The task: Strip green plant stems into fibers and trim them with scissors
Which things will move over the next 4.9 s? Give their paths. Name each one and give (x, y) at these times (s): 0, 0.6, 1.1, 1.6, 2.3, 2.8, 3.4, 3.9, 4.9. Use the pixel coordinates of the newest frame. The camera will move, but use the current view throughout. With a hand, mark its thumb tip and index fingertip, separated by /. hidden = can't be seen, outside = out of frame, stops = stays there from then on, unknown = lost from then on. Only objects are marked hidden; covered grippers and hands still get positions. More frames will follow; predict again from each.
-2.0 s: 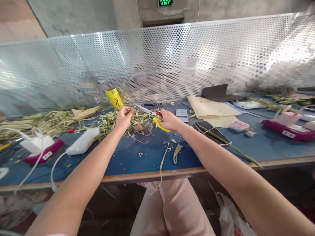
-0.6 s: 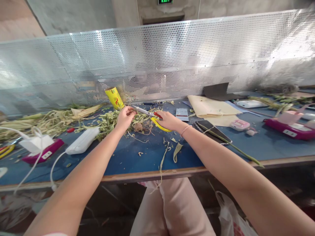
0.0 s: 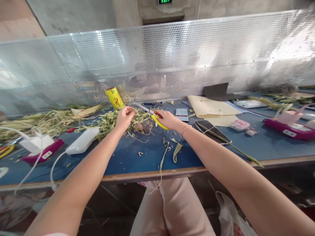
left hand: (135, 112)/(133, 110) (129, 108)/(129, 107) (131, 108)/(129, 107) (133, 108)/(130, 107) (133, 109)/(131, 108) (134, 110)/(133, 108) (134, 110)/(132, 108) (133, 109)/(128, 107) (131, 111)/(129, 105)
right hand: (156, 118)/(157, 119) (158, 116)/(161, 115) (157, 120)/(160, 116) (156, 120)/(159, 115) (155, 119)/(160, 114) (155, 119)/(159, 114) (156, 118)/(158, 114) (159, 118)/(163, 115) (159, 120)/(162, 117)

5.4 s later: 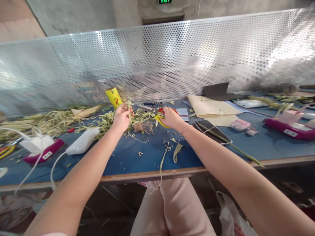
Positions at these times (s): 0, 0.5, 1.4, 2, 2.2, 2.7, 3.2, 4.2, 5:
small bundle of green plant fibers: (129, 107) (129, 106) (129, 106) (121, 106) (120, 106) (117, 107) (118, 109) (121, 109) (130, 109)
left hand: (131, 111)/(128, 104) (131, 110)/(127, 104) (131, 111)/(126, 104) (127, 108)/(122, 107) (126, 107)/(121, 108) (125, 106)/(121, 108) (126, 107)/(120, 108) (129, 107)/(123, 108) (137, 112)/(131, 111)
right hand: (160, 118)/(163, 114) (159, 117)/(162, 113) (159, 116)/(162, 112) (158, 118)/(161, 114) (157, 119)/(161, 115) (157, 120)/(161, 115) (157, 120)/(161, 116) (155, 122)/(158, 117) (154, 123)/(158, 118)

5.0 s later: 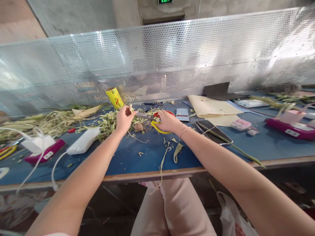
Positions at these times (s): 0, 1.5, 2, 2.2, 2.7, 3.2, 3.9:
red and yellow scissors: (153, 117) (156, 120) (156, 121) (158, 123) (155, 112) stops
small bundle of green plant fibers: (130, 109) (124, 106) (123, 106) (124, 106) (127, 108) (129, 109) (129, 110)
left hand: (137, 112)/(132, 111) (127, 110)/(122, 107) (127, 107)/(123, 104) (127, 108)/(124, 105) (128, 108)/(126, 105) (130, 108)/(132, 108) (130, 109)/(129, 110)
right hand: (155, 123)/(158, 118) (158, 124)/(162, 119) (158, 125)/(162, 121) (159, 127)/(162, 123) (156, 117)/(159, 114) (155, 118)/(159, 111) (154, 117)/(159, 111)

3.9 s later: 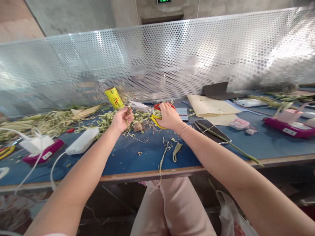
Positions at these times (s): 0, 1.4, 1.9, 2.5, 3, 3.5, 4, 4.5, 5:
red and yellow scissors: (153, 111) (153, 111) (154, 109) (154, 109) (153, 111) (153, 111) (153, 111) (154, 110) (159, 119)
right hand: (153, 117)/(158, 111) (154, 116)/(158, 110) (156, 114)/(158, 109) (156, 115)/(161, 109) (154, 116)/(159, 109) (154, 116)/(159, 109) (155, 115)/(158, 109) (157, 114)/(158, 109) (162, 121)/(164, 116)

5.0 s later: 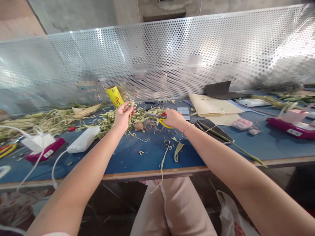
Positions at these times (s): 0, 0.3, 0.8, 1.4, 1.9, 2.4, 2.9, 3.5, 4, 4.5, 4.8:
red and yellow scissors: (160, 118) (163, 125) (167, 129) (167, 129) (167, 129) (167, 129) (167, 129) (167, 129) (163, 125) (160, 116) (155, 116)
small bundle of green plant fibers: (131, 106) (131, 105) (138, 108) (143, 111) (143, 110) (143, 111) (141, 111) (140, 112) (129, 107) (132, 109) (129, 106)
left hand: (134, 107)/(131, 102) (134, 106)/(131, 101) (140, 109)/(139, 104) (145, 113)/(146, 108) (145, 112)/(145, 106) (145, 112)/(145, 107) (142, 112)/(143, 105) (140, 110)/(139, 104) (136, 109)/(131, 104) (132, 107)/(130, 105) (129, 107)/(127, 104)
right hand: (164, 120)/(165, 115) (161, 120)/(159, 119) (152, 116)/(148, 110) (150, 117)/(144, 111) (150, 115)/(144, 112) (149, 117)/(143, 110) (148, 118)/(141, 107) (152, 112)/(147, 106) (166, 128)/(166, 125) (161, 118)/(166, 116) (157, 118)/(161, 118)

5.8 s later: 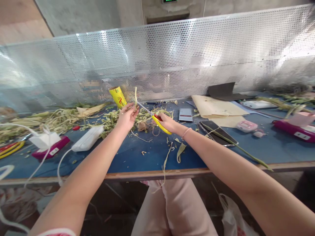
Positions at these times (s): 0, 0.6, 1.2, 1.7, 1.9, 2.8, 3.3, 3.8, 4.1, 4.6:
short pale green stem offcut: (136, 94) (134, 93) (135, 93) (85, 145) stops

